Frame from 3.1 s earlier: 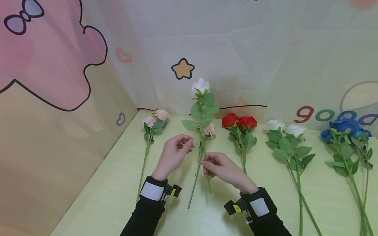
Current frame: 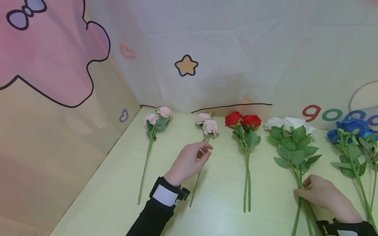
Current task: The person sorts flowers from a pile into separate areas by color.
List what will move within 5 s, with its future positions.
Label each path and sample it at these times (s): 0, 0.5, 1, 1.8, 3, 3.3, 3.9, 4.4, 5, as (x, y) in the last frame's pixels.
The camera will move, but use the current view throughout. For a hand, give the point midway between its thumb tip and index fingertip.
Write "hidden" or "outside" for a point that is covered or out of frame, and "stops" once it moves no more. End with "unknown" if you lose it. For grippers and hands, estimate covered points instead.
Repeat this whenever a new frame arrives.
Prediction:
pink flower sprig with leaves: (152, 137) (152, 137) (152, 137) (152, 137) (152, 137) (152, 137) (152, 137) (156, 138) (165, 136)
left hand: (213, 149) (212, 150) (212, 150) (206, 147) (163, 147) (156, 150) (153, 156) (158, 157) (171, 154)

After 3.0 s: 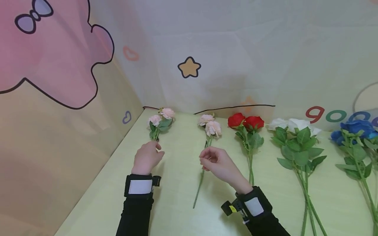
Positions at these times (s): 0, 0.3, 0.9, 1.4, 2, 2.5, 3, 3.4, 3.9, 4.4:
pink flower sprig with leaves: (155, 136) (155, 136) (155, 138) (159, 139) (169, 137) (180, 133) (195, 131) (206, 145) stops
left hand: (166, 149) (159, 151) (156, 157) (161, 158) (174, 155) (184, 151) (196, 152) (201, 164) (203, 166) (201, 170)
right hand: (202, 156) (201, 157) (200, 158) (202, 157) (205, 154) (212, 150) stops

